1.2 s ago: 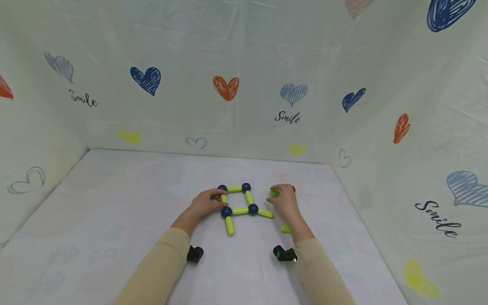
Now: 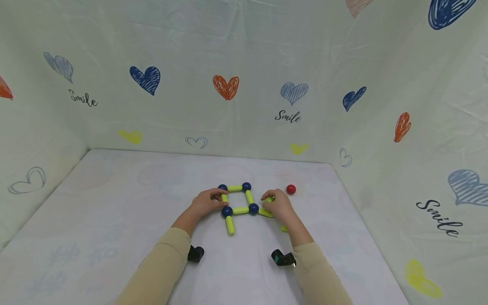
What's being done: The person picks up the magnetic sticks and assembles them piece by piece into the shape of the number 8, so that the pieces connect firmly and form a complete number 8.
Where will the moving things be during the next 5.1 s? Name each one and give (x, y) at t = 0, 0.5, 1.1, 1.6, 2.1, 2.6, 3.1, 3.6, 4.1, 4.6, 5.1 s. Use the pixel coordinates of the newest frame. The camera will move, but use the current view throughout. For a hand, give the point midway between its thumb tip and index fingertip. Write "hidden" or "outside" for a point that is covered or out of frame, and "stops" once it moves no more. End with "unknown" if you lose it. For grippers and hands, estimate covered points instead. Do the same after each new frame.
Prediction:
green magnetic ball: (268, 201) (267, 204) (267, 210) (265, 215) (256, 220) (249, 226) (243, 231) (239, 237) (235, 240) (231, 238) (230, 232)
lime magnetic stick: (266, 213) (266, 213) (264, 218) (261, 224) (263, 224) stops
right hand: (261, 204) (258, 210) (258, 217) (255, 224) (247, 227) (240, 231) (237, 237) (233, 244) (231, 245) (227, 243) (225, 236)

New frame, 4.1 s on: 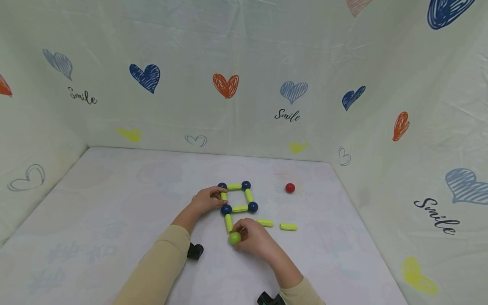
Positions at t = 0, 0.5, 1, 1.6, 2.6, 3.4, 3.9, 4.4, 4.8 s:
green magnetic ball: (235, 238) (230, 236) (229, 230) stops
lime magnetic stick: (265, 223) (265, 223) (265, 223) (265, 223) (265, 223) (264, 224) (257, 223) (245, 226) (241, 228)
left hand: (224, 198) (223, 197) (224, 199) (224, 201) (223, 207) (225, 220) stops
right hand: (230, 243) (226, 241) (224, 234) (221, 233) (254, 222) (259, 226) (251, 225) (238, 230) (234, 232)

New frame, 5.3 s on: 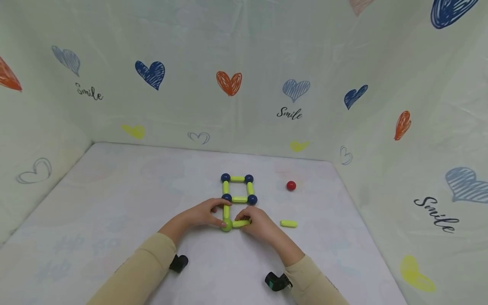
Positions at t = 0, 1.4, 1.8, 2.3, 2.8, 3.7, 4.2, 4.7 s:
red magnetic ball: (291, 186) (291, 186) (291, 186) (291, 185) (291, 186) (291, 185) (285, 189) (276, 195)
right hand: (235, 227) (270, 194) (284, 187) (289, 185) (287, 184) (286, 188) (280, 192) (270, 197)

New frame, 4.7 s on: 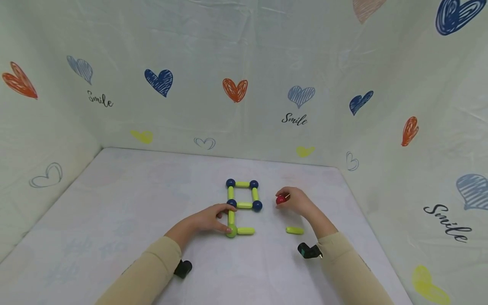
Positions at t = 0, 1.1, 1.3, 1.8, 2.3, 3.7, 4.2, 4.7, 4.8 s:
red magnetic ball: (281, 200) (270, 216) (268, 219) (266, 223) (264, 226) (260, 230) stops
right hand: (275, 203) (262, 220) (261, 224) (259, 228) (258, 231) (255, 234) (264, 232) (276, 228) (277, 228)

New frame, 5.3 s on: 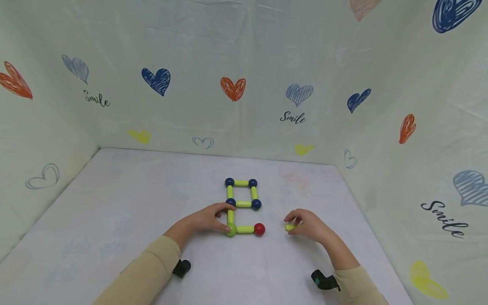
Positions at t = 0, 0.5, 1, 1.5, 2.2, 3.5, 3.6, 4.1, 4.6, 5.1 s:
lime magnetic stick: (291, 227) (292, 227) (291, 227) (286, 223) (275, 215) (262, 215) (262, 215) (260, 213) stops
right hand: (285, 230) (287, 232) (287, 232) (281, 228) (269, 219) (256, 212) stops

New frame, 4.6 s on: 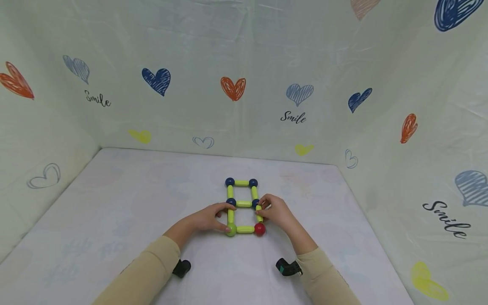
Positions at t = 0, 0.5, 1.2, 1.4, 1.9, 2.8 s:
left hand: (232, 222) (232, 222) (231, 222) (230, 222) (223, 218) unknown

